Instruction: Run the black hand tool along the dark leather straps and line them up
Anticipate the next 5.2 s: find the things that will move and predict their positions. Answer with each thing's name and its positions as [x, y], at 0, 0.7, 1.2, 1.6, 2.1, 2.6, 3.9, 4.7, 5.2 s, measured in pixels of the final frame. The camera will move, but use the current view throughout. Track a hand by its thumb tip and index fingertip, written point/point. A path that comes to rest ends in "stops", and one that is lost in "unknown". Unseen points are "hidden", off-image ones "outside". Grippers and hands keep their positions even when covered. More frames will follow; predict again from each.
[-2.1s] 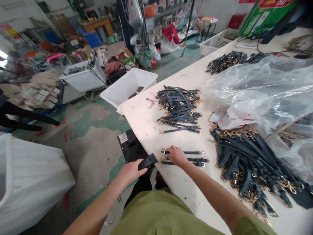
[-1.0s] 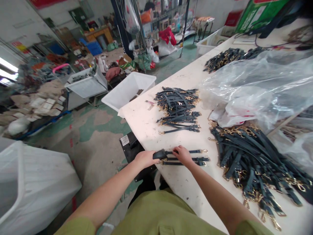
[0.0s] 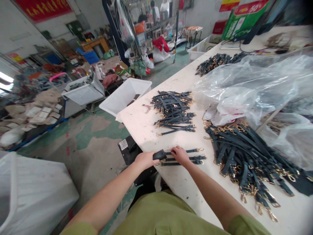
black hand tool: [159, 155] [149, 150] [159, 143] [163, 141] [151, 152] [160, 147] [159, 143] [161, 147] [150, 143]
dark leather strap with gold clasp: [176, 131] [175, 130] [177, 140] [177, 140] [177, 146] [178, 146] [183, 152] [183, 152] hidden
dark leather strap with gold clasp: hidden hidden [177, 129] [177, 129] [177, 129] [177, 129] [177, 140] [179, 148] [180, 151]
left hand: [158, 161]/[155, 156] [148, 156]/[147, 151] [159, 148]/[156, 145] [161, 144]/[158, 142] [150, 157]/[148, 151] [160, 152]/[156, 149] [160, 147]/[157, 145] [161, 152]/[157, 149] [150, 147]/[148, 144]
right hand: [171, 152]/[171, 151] [172, 133]/[170, 132] [171, 142]/[171, 141] [171, 141]/[171, 140] [171, 148]/[171, 145] [172, 147]/[171, 146] [169, 143]/[168, 142] [170, 147]/[170, 146] [170, 142]/[171, 143]

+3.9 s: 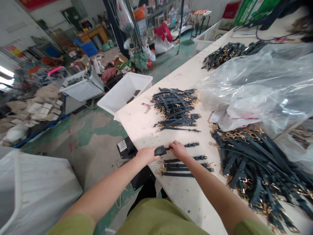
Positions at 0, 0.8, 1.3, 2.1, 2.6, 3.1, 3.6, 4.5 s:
black hand tool: [160, 151] [161, 155] [149, 151] [154, 156] [150, 163] [163, 151] [156, 153] [154, 153]
dark leather strap with gold clasp: [180, 146] [181, 155] [182, 159] hidden hidden hidden hidden hidden
dark leather strap with gold clasp: [180, 129] [180, 129] [180, 129] [179, 143] [179, 143] [181, 142] [181, 149] [184, 159]
left hand: [161, 156]/[157, 152] [161, 162]/[157, 157] [149, 157]/[148, 151] [153, 164]/[152, 156] [149, 170]/[147, 162] [162, 158]/[157, 153] [156, 158]/[154, 155] [154, 159]/[152, 154]
right hand: [171, 149]/[170, 147] [172, 154]/[171, 153] [172, 149]/[173, 149] [173, 145]/[172, 144] [163, 149]/[166, 146] [172, 146]/[172, 145] [172, 151]/[172, 149] [176, 158]/[175, 158]

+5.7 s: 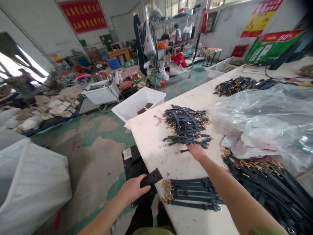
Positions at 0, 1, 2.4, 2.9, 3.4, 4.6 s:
black hand tool: [151, 178] [172, 172] [157, 166] [155, 171] [170, 171] [174, 174]
dark leather strap with gold clasp: [193, 149] [192, 170] [191, 179] [191, 179] hidden hidden
dark leather strap with gold clasp: hidden [189, 144] [189, 142] [186, 157] [192, 170] [195, 173]
left hand: [149, 187]/[147, 176] [170, 178]/[166, 172] [156, 173]/[154, 166] [154, 178]/[152, 170] [169, 178]/[165, 172] [173, 182]/[167, 175]
right hand: [192, 148]/[189, 147] [181, 170]/[179, 168] [190, 139]/[187, 139] [195, 160]/[190, 159] [183, 169]/[183, 169] [185, 176]/[184, 173]

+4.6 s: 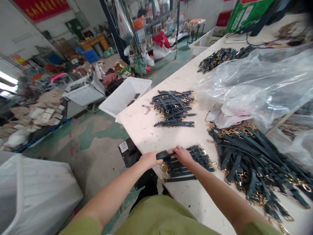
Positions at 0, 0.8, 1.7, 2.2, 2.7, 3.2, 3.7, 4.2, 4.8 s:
black hand tool: [163, 155] [144, 154] [159, 155] [150, 158] [159, 157] [149, 154] [144, 157] [145, 165] [146, 167]
dark leather strap with gold clasp: [175, 125] [174, 124] [180, 150] [177, 151] [179, 150] [177, 155] [177, 155] hidden hidden
dark leather strap with gold clasp: hidden hidden hidden hidden [175, 125] [175, 125] [178, 130] [179, 146] [175, 147]
left hand: [162, 162]/[158, 158] [143, 161]/[142, 155] [158, 161]/[154, 157] [149, 165]/[147, 158] [160, 162]/[156, 157] [147, 160]/[146, 153] [143, 163]/[142, 157] [143, 173]/[141, 165] [146, 175]/[144, 168]
right hand: [174, 155]/[173, 153] [176, 124]/[174, 124] [173, 153]/[171, 151] [176, 153]/[174, 152] [175, 153]/[174, 152] [175, 137]/[175, 136] [173, 131]/[172, 130] [166, 149]/[164, 148] [168, 150]/[168, 146]

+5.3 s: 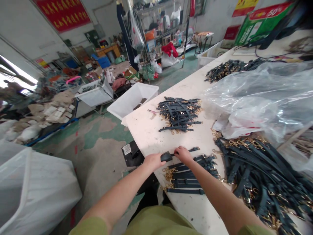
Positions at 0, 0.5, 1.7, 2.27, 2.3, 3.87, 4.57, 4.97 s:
black hand tool: [166, 157] [161, 160] [146, 156] [148, 166] [148, 166] [171, 151] [159, 153] [153, 155]
dark leather strap with gold clasp: [183, 152] [183, 156] [184, 160] [184, 160] [184, 160] hidden hidden hidden
dark leather strap with gold clasp: [176, 129] [176, 129] [174, 127] [183, 150] [183, 151] [186, 150] [184, 150] [183, 151]
left hand: [165, 163]/[161, 159] [161, 166]/[159, 160] [145, 162]/[143, 157] [146, 173]/[145, 166] [147, 173]/[145, 166] [170, 155]/[165, 151] [160, 159]/[158, 154] [153, 161]/[152, 155]
right hand: [175, 154]/[175, 153] [178, 157]/[177, 157] [177, 128]/[175, 128] [180, 151]/[176, 147] [177, 152]/[174, 147] [178, 151]/[176, 150] stops

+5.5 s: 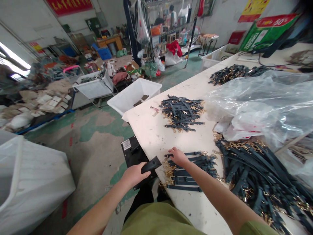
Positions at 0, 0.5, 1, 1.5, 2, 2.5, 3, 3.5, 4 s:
black hand tool: [151, 165] [154, 168] [162, 156] [167, 153] [168, 150] [154, 147] [152, 153] [153, 160] [153, 165]
dark leather strap with gold clasp: hidden hidden hidden hidden hidden [185, 126] [182, 137] [188, 144] [185, 146]
left hand: [150, 173]/[148, 164] [152, 176]/[150, 168] [163, 161]/[159, 156] [169, 159]/[164, 154] [167, 155]/[163, 151] [153, 152]/[150, 147] [151, 158]/[149, 153] [151, 166]/[148, 159] [152, 170]/[148, 163]
right hand: [172, 156]/[170, 153] [167, 156]/[169, 153] [181, 155]/[179, 153] [181, 155]/[179, 153] [181, 155]/[179, 153] [178, 132]/[177, 129] [180, 141]/[175, 139] [175, 145]/[173, 142] [167, 148]/[171, 145]

